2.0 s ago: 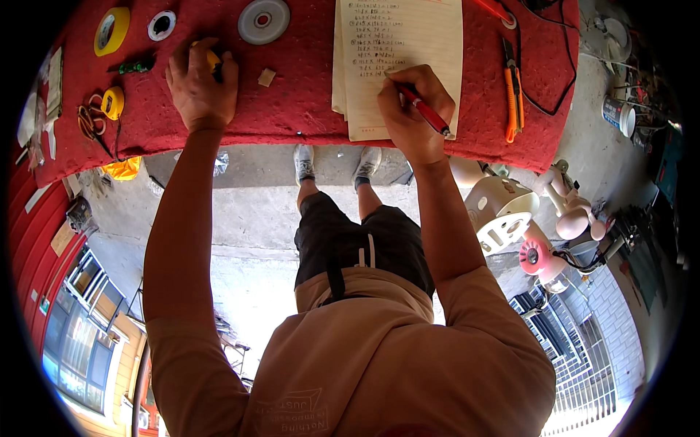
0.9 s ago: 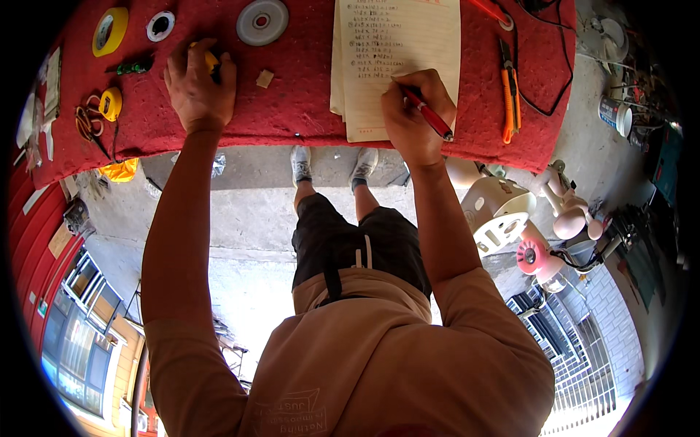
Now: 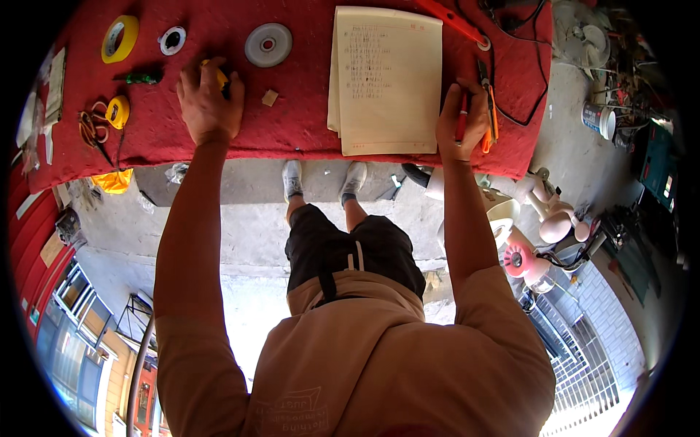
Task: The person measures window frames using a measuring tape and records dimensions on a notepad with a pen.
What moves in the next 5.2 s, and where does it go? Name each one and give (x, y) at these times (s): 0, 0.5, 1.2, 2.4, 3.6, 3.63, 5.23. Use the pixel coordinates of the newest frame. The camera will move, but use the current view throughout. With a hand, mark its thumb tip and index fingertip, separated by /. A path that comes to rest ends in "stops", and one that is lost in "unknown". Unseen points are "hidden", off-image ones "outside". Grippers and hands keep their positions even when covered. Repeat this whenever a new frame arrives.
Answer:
red pen: (462, 118) (447, 98) (425, 71) hidden hidden hidden hidden
yellow tape measure: (219, 78) (219, 78) (227, 75) hidden (335, 311) (332, 313) hidden
left hand: (233, 73)/(222, 57) (233, 74)/(223, 58) (245, 74)/(230, 61) (323, 288)/(329, 285) (326, 315)/(339, 302) (324, 317)/(337, 304) (326, 323)/(328, 317)
right hand: (458, 87)/(463, 82) (457, 86)/(469, 78) (457, 85)/(467, 69) (353, 51)/(344, 31) (216, 255)/(216, 251) (213, 260)/(214, 256) (232, 317)/(231, 313)

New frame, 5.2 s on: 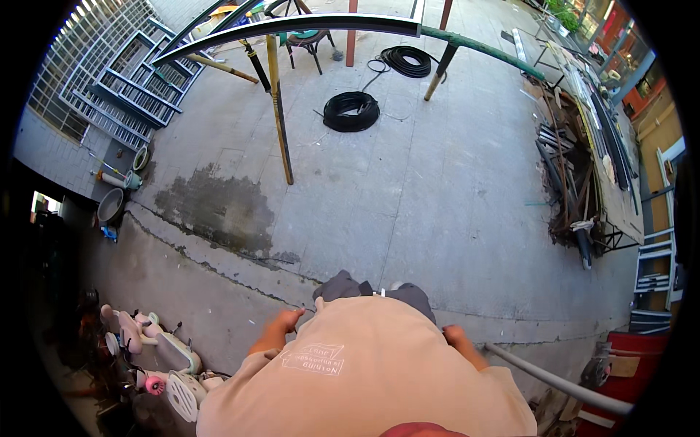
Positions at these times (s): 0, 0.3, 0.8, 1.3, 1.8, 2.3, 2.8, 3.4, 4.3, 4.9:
yellow tape measure: hidden hidden (298, 186) (296, 174) (296, 163) (290, 144) (301, 144) (304, 136) (378, 37) (455, 34)
left hand: (307, 309)/(301, 320) (323, 277)/(314, 287) (309, 184)/(301, 196) (314, 197)/(310, 211) (302, 157)/(299, 171) (301, 141)/(295, 152) (311, 141)/(304, 152) (305, 125)/(312, 131) (270, 10)/(277, 9) (259, 12)/(266, 11)
right hand: (443, 326)/(442, 328) (464, 250)/(463, 252) (435, 229)/(435, 235) (436, 163)/(436, 168) (423, 164)/(423, 170) (405, 184)/(406, 191) (409, 206)/(409, 212) (378, 129)/(382, 130) (371, 42)/(380, 32) (451, 32)/(454, 34)

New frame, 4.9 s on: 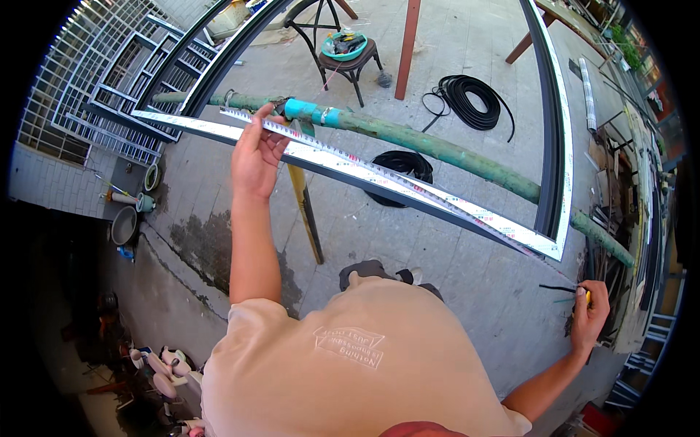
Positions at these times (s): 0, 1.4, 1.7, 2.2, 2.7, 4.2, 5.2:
yellow tape measure: (585, 297) (589, 259) (583, 259) (577, 258) (592, 265) (586, 260) (586, 261)
left hand: (253, 120)/(270, 110) (239, 122)/(243, 119) (236, 125)/(238, 123) (235, 121)/(236, 121) (232, 123)/(235, 123) (208, 116)/(209, 113) (203, 115)/(205, 112)
right hand: (583, 289)/(584, 291) (583, 254)/(585, 255) (576, 255)/(580, 256) (569, 252)/(574, 253) (585, 261)/(588, 262) (575, 254)/(581, 253) (577, 252)/(583, 252)

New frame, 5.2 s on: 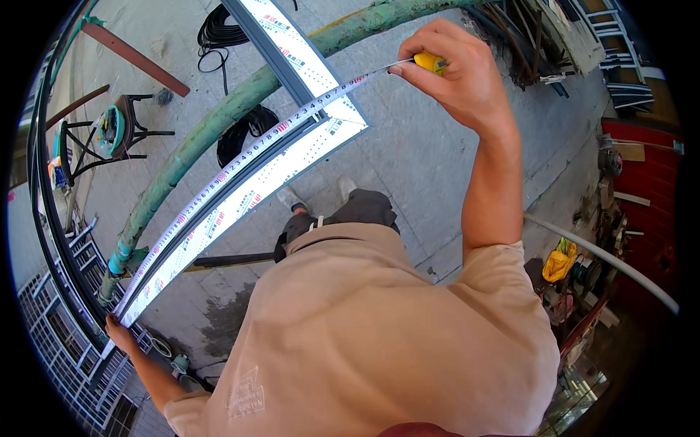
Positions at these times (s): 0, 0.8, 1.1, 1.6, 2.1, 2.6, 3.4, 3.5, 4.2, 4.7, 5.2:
yellow tape measure: (430, 62) (432, 62) (432, 61) (432, 61) (430, 61) (430, 61) (431, 60) (431, 60) (428, 59) (427, 59) (504, 82)
left hand: (112, 317)/(110, 314) (112, 319)/(111, 315) (113, 319)/(112, 316) (112, 319)/(111, 315) (112, 319)/(111, 315) (112, 319)/(111, 315) (112, 316)/(110, 313) (111, 316)/(110, 313) (112, 316)/(110, 313) (113, 314)/(112, 312) (77, 277)/(76, 272)

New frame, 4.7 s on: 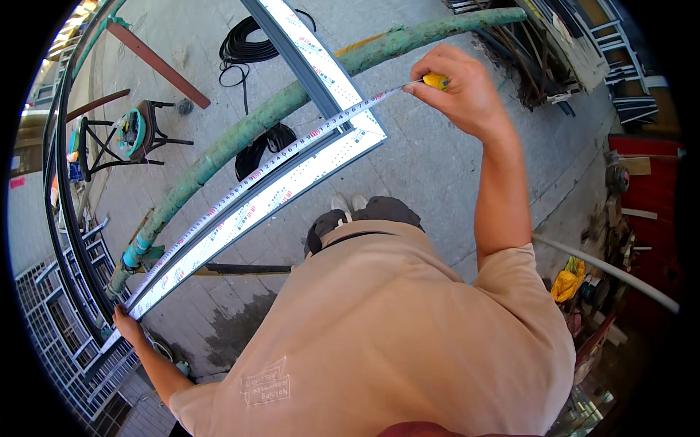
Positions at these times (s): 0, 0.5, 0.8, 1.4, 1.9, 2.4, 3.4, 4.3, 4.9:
yellow tape measure: (435, 81) (505, 100) (547, 113) (566, 122) (563, 94) (535, 30) outside outside outside
left hand: (121, 308)/(121, 306) (91, 263)/(90, 259) (140, 51)/(136, 37) (520, 15)/outside (504, 28)/(501, 23) (424, 53)/(418, 56) outside outside outside
right hand: (413, 88)/(422, 79) (489, 105)/(496, 99) (540, 108)/(543, 108) (561, 109)/(561, 110) (559, 80)/(557, 83) (528, 17)/(526, 21) outside outside outside

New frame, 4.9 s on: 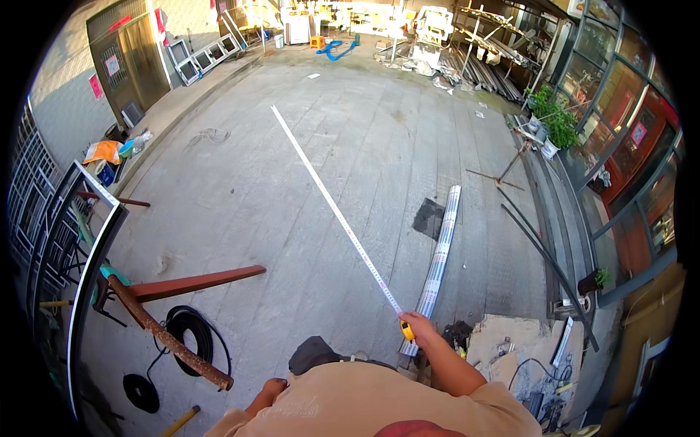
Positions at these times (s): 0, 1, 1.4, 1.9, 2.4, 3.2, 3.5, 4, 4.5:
yellow tape measure: (407, 330) (331, 206) (296, 158) (233, 140) (169, 142) (99, 156) (83, 167) stops
left hand: (288, 383)/(288, 387) (254, 286)/(257, 289) (261, 256)/(264, 261) (186, 178)/(185, 180) (126, 174)/(124, 176) (83, 187)/(81, 187) (88, 194)/(87, 194) (96, 201)/(95, 202) (97, 202)/(97, 204)
right hand: (399, 316)/(399, 318) (321, 197)/(323, 203) (286, 154)/(288, 158) (225, 140)/(227, 141) (162, 146)/(165, 147) (97, 160)/(98, 161) (83, 171)/(82, 170) (79, 173)/(78, 173) (79, 176)/(78, 175)

